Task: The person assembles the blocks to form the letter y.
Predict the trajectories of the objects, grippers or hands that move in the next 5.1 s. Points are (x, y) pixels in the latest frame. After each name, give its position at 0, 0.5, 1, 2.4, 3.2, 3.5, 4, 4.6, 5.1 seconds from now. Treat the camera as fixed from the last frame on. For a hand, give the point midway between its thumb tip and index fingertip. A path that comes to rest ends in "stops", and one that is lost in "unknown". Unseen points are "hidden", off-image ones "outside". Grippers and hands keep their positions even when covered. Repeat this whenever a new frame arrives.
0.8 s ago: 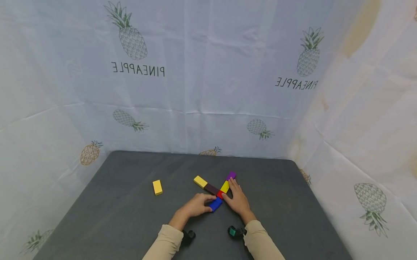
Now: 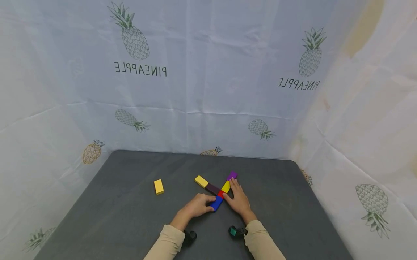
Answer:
left hand: (216, 207) (214, 206) (210, 204) (189, 195) (161, 187) (156, 185) (157, 185) (156, 187) (158, 189)

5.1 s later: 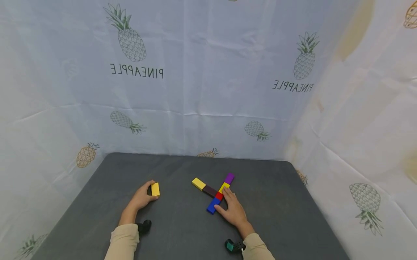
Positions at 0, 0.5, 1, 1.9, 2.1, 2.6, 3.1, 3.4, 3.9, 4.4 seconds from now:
light yellow rectangular block: (155, 189) (155, 189) (159, 188) (179, 195) (186, 199) (198, 210) (203, 214) (203, 215) (205, 216) (207, 218)
left hand: (154, 191) (154, 192) (158, 189) (179, 196) (186, 200) (199, 211) (204, 216) (205, 218) (206, 220) (208, 220)

